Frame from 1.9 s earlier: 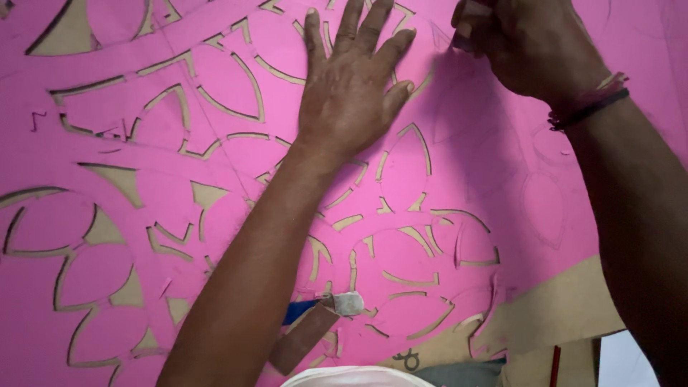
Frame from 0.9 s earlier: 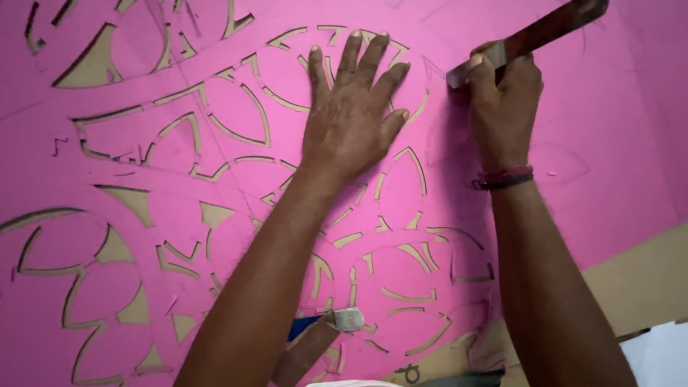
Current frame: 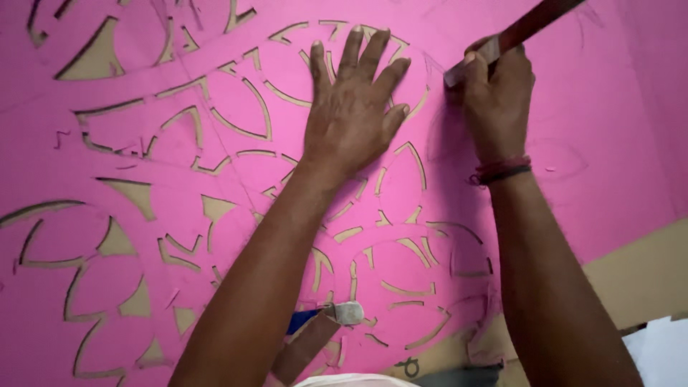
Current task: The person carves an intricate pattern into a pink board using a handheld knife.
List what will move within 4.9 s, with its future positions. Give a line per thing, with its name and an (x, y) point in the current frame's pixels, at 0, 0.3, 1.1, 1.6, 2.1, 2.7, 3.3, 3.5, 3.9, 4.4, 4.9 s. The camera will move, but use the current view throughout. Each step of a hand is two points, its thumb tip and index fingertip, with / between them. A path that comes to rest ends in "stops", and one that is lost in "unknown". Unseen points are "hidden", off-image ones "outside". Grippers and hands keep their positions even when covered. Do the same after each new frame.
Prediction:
carving knife with dark red handle: (514, 35) (516, 13) (436, 19) (477, 17) (478, 23) (440, 33) (512, 17) (503, 24) (486, 23) (482, 27) (501, 3)
right hand: (479, 55)/(474, 56) (470, 31)/(466, 29) (449, 22)/(443, 31) (464, 47)/(457, 49) (457, 46)/(454, 49) (448, 33)/(445, 47) (468, 41)/(465, 46) (463, 42)/(462, 40) (462, 40)/(457, 36) (463, 39)/(456, 52) (458, 25)/(456, 28)

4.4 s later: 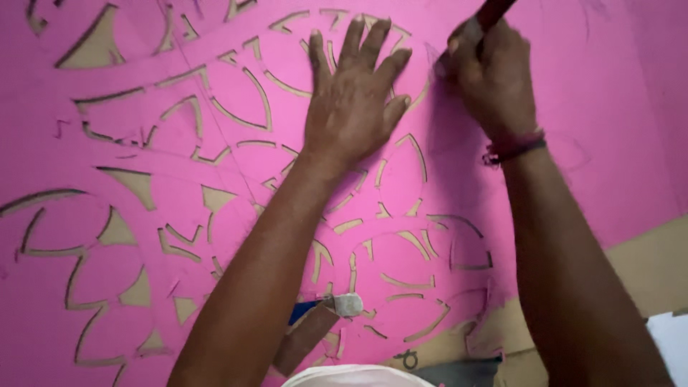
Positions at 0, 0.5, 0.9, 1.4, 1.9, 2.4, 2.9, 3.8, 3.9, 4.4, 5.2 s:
carving knife with dark red handle: (484, 19) outside outside outside outside (472, 2) (475, 11) (501, 28) (493, 27) (445, 9) (504, 25)
right hand: (465, 32)/(458, 45) (460, 18)/(458, 21) (457, 18)/(453, 18) (460, 15)/(455, 15) (454, 12)/(453, 19) (456, 26)/(450, 31) (455, 34)/(451, 43) (467, 46)/(458, 49) (467, 48)/(452, 51) (438, 42)/(442, 48) (462, 40)/(458, 41)

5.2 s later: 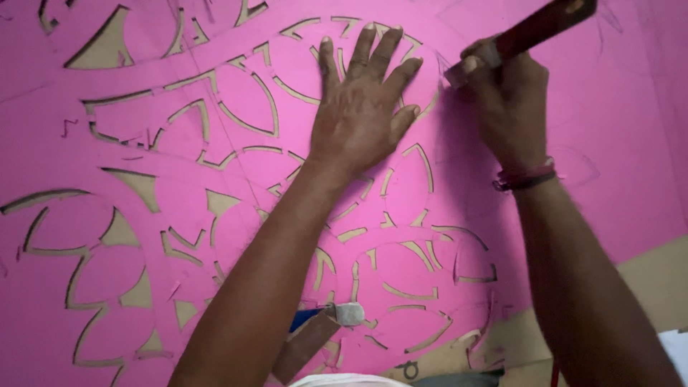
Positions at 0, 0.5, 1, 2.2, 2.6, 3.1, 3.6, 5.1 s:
carving knife with dark red handle: (516, 41) (495, 26) (498, 20) (521, 62) (526, 83) (548, 127) (528, 108) (593, 137)
small pink cutout sliver: hidden hidden hidden (433, 83) (434, 92) (435, 53) hidden hidden
left hand: (416, 111)/(416, 58) (414, 111)/(414, 58) (416, 110)/(414, 57) (413, 78)/(431, 64) (411, 81)/(426, 84) (431, 61)/(435, 53) (407, 122)/(411, 83) (408, 111)/(404, 51)
right hand: (473, 54)/(469, 55) (468, 47)/(462, 46) (471, 49)/(466, 53) (474, 69)/(471, 70) (482, 87)/(475, 87) (503, 118)/(499, 115) (482, 111)/(483, 101) (532, 125)/(532, 125)

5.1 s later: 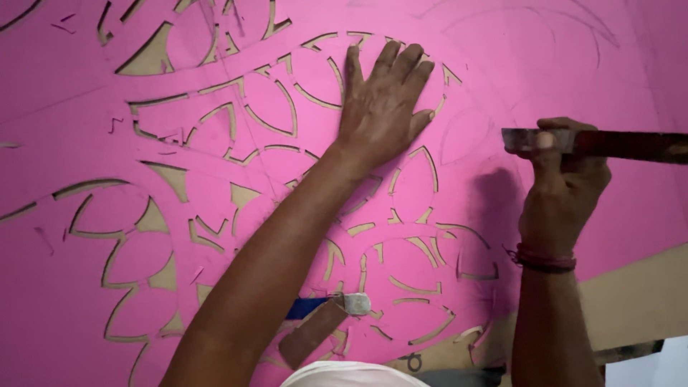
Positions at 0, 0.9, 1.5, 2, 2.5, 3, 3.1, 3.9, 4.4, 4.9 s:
carving knife with dark red handle: (597, 144) (541, 106) (532, 61) (533, 63) (524, 53) (521, 57) (541, 64) (488, 35) (485, 31) (579, 56)
left hand: (428, 117)/(426, 62) (427, 111)/(426, 56) (427, 105)/(425, 57) (428, 107)/(425, 58) (428, 107)/(426, 58) (429, 108)/(428, 56) (428, 106)/(427, 55) (431, 99)/(429, 48) (429, 99)/(427, 47) (420, 99)/(423, 52)
right hand: (540, 132)/(542, 131) (495, 106)/(494, 101) (484, 71)/(484, 75) (485, 72)/(485, 75) (485, 71)/(487, 62) (480, 77)/(480, 74) (491, 69)/(489, 65) (469, 60)/(464, 61) (475, 59)/(471, 60) (512, 67)/(511, 60)

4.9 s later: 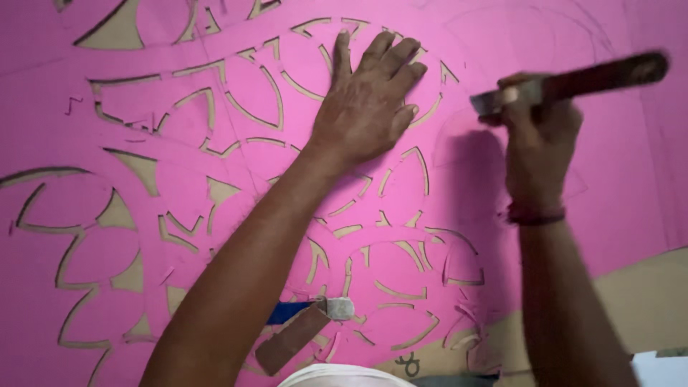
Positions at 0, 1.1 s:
carving knife with dark red handle: (568, 85) (465, 50)
right hand: (504, 89)/(503, 83) (463, 79)/(457, 78)

